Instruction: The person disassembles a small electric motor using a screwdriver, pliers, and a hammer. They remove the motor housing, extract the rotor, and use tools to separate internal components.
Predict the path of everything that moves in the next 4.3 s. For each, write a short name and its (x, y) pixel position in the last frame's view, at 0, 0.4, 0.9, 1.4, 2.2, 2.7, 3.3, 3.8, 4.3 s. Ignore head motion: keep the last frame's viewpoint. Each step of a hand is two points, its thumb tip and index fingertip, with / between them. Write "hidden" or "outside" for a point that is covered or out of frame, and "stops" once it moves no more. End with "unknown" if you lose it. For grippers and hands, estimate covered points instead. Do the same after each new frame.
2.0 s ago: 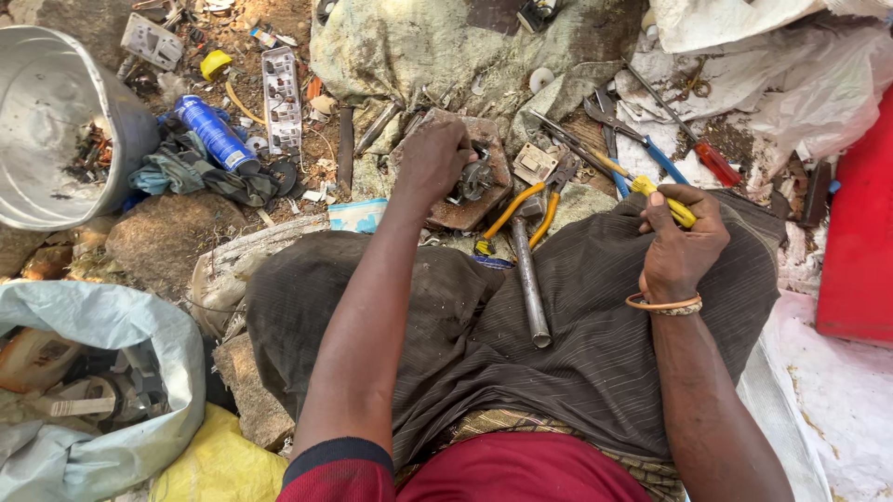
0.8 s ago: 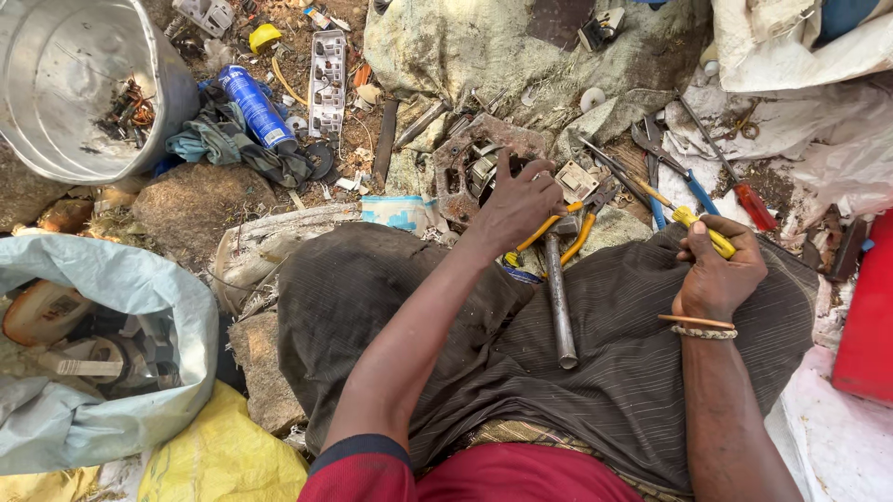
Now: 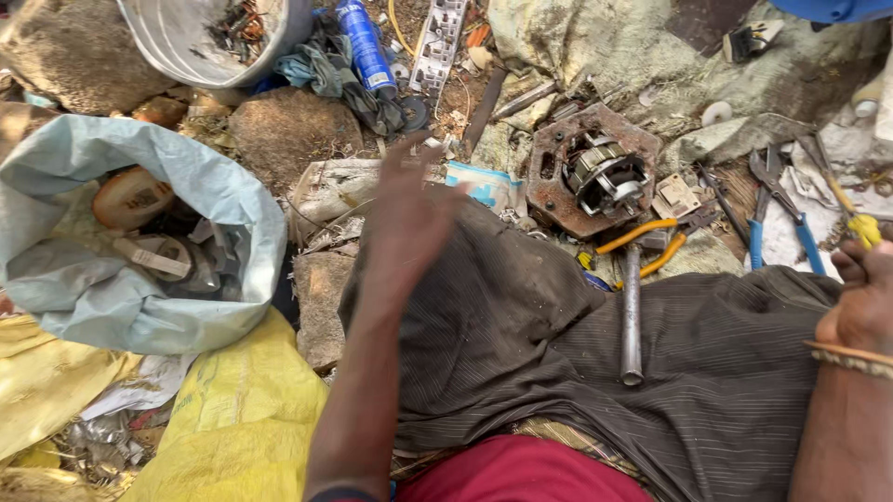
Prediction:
yellow-handled screwdriver: (851, 212) (776, 239) stops
motor stator with copper windings: (597, 167) (599, 168) (611, 169) (576, 160) (573, 158) (583, 171) stops
round silver motor end cap: (615, 185) (622, 182) (624, 181) (556, 148) (547, 141) (562, 157) (512, 122) (514, 133) (475, 133)
motor rotor with shaft: hidden hidden hidden hidden hidden hidden (653, 224) (695, 155) (695, 155)
left hand: (466, 198)/(445, 162) (595, 215)/(633, 173) (629, 212)/(624, 152) (588, 167)/(531, 139) (543, 146)/(542, 144) (561, 164)/(557, 152) (507, 119)/(498, 119) (496, 126)/(506, 133) (506, 134)/(472, 124)
right hand: (881, 247)/(880, 232) (791, 246)/(805, 238) (733, 240)/(741, 237) (605, 235)/(648, 196) (589, 177)/(614, 152) (563, 207)/(592, 183) (638, 231)/(643, 234) (609, 195)/(651, 160) (571, 194)/(601, 171)

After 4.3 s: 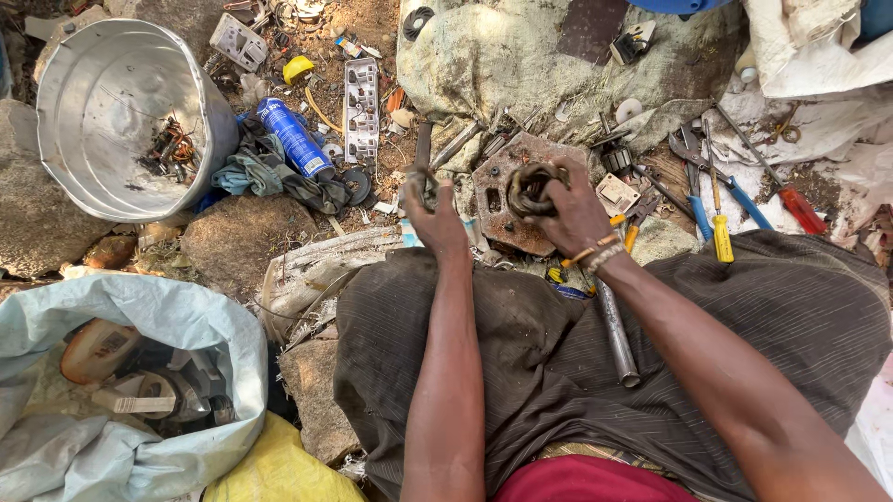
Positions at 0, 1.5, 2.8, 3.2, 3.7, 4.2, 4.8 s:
blue-handled snips: (705, 167) (705, 167) (594, 227) (603, 245) (681, 234) (591, 271) (582, 243)
round silver motor end cap: (421, 188) (397, 196) stops
metal motor end bracket: hidden (504, 212) (522, 207) (534, 205) stops
left hand: (449, 180)/(416, 179) (523, 225)/(493, 220) (536, 223)/(502, 196) (548, 220)/(520, 187) (557, 222)/(530, 185) (555, 226)/(531, 189) (547, 222)/(527, 187)
right hand: (525, 218)/(545, 190) (621, 218)/(650, 212) (616, 255)/(593, 209) (627, 287)/(592, 233) (663, 288)/(638, 206) (580, 277)/(581, 281) (568, 272)/(589, 228)

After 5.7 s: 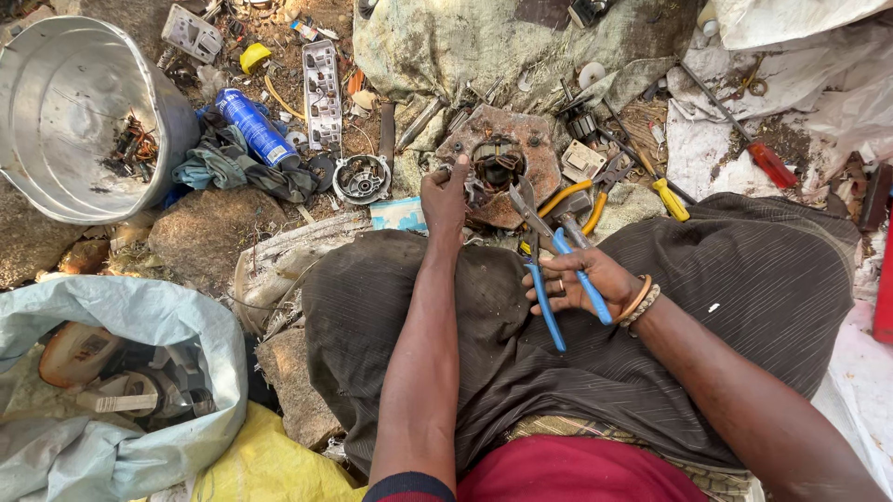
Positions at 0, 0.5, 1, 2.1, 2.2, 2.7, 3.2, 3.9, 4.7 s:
blue-handled snips: (544, 244) (521, 254) (505, 251) (501, 256) (500, 255) (501, 251) (511, 247) (527, 238) (555, 225)
left hand: (461, 157)/(450, 169) (454, 160)/(444, 162) (448, 161)/(440, 168) (442, 160)/(445, 174) (442, 160)/(441, 175) (439, 159)/(442, 172) (441, 158)/(441, 170) (469, 180)/(466, 179) (487, 204)/(460, 180)
right hand: (548, 257)/(533, 262) (531, 263)/(506, 258) (518, 258)/(490, 249) (497, 279)/(493, 258) (495, 281)/(493, 261) (510, 256)/(486, 263) (516, 250)/(500, 261) (528, 254)/(519, 259) (555, 228)/(546, 227)

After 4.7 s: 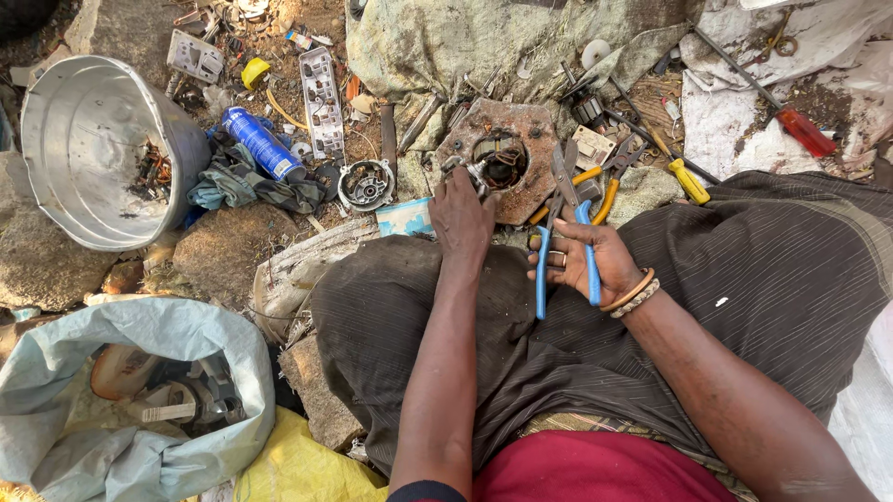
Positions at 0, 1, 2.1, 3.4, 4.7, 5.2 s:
blue-handled snips: (567, 216) (784, 87) (807, 98) stops
steel hammer: (606, 260) (606, 260) (606, 260) (644, 269) (587, 230) (572, 249)
motor stator with copper windings: (498, 160) (498, 160) (504, 159) (535, 182) stops
metal motor end bracket: (469, 174) (401, 176) (410, 153) stops
left hand: (494, 200)/(465, 177) (404, 182)/(370, 183) (502, 182)/(493, 138) (557, 215)/(527, 150) stops
right hand: (564, 223)/(554, 221) (751, 100)/(727, 101) (614, 163)/(616, 158) (630, 239)/(626, 234) (603, 227)/(630, 172) (579, 245)/(594, 212)

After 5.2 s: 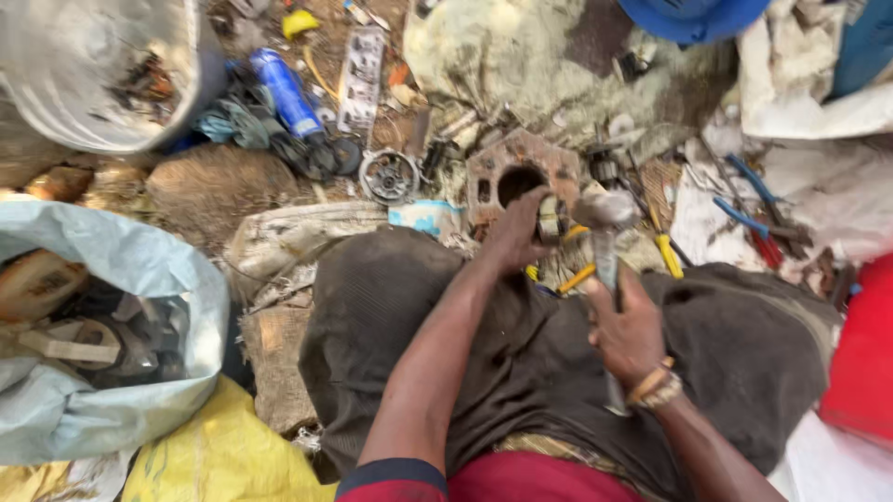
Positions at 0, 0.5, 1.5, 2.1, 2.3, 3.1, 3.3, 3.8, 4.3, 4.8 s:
steel hammer: (607, 279) (595, 281) (591, 278) (600, 277) (660, 265) (581, 281) (625, 276) (606, 270) (574, 263) (582, 268)
left hand: (556, 253)/(549, 189) (553, 255)/(542, 188) (552, 254)/(546, 187) (550, 252)/(547, 190) (548, 248)/(546, 187) (537, 259)/(537, 189) (537, 260)/(535, 187) (533, 257)/(530, 188) (539, 257)/(536, 187) (540, 252)/(540, 183)
right hand: (590, 282)/(602, 258) (576, 277)/(592, 253) (586, 273)/(603, 256) (587, 265)/(590, 259) (641, 272)/(642, 265) (567, 269)/(566, 268) (599, 272)/(597, 268) (588, 271)/(586, 258) (563, 259)/(576, 238) (569, 262)/(574, 243)

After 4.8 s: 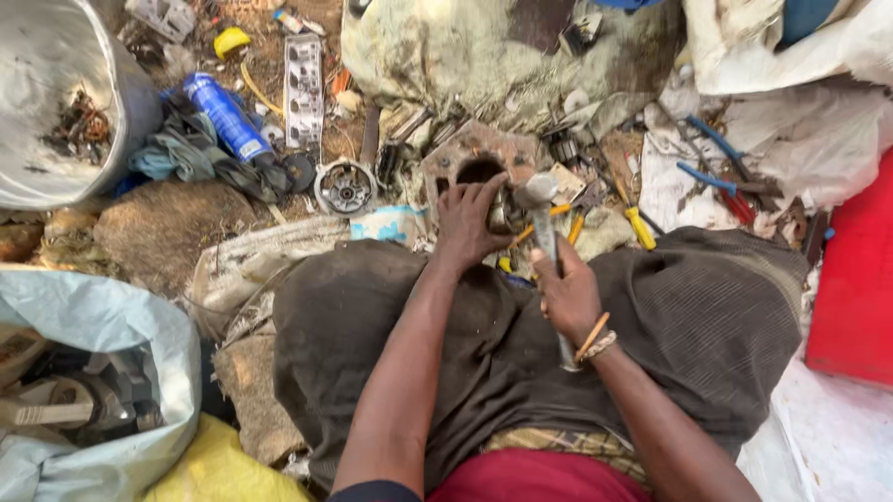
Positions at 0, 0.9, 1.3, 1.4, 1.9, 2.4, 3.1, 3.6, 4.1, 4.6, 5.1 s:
steel hammer: (551, 258) (598, 271) (578, 285) (602, 281) (602, 292) (582, 291) (586, 282) (570, 251) (593, 268) (559, 296) (556, 304)
motor stator with copper windings: (505, 209) (520, 206) (521, 206) (523, 204) (525, 204) (522, 201) (509, 204) (512, 200) (510, 194) (482, 186) (518, 186)
left hand: (512, 243)/(501, 174) (504, 205)/(504, 192) (508, 202)/(507, 201) (512, 203)/(508, 202) (516, 202)/(509, 196) (524, 215)/(511, 186) (506, 243)/(496, 173) (517, 242)/(497, 180) (528, 241)/(500, 173) (479, 185)/(472, 167) (506, 205)/(511, 174)
right hand: (537, 254)/(541, 232) (584, 276)/(584, 251) (564, 287)/(567, 263) (578, 289)/(584, 261) (577, 295)/(581, 267) (576, 284)/(568, 277) (570, 288)/(573, 259) (552, 257)/(554, 230) (586, 263)/(578, 259) (556, 276)/(544, 276) (522, 271)/(552, 232)

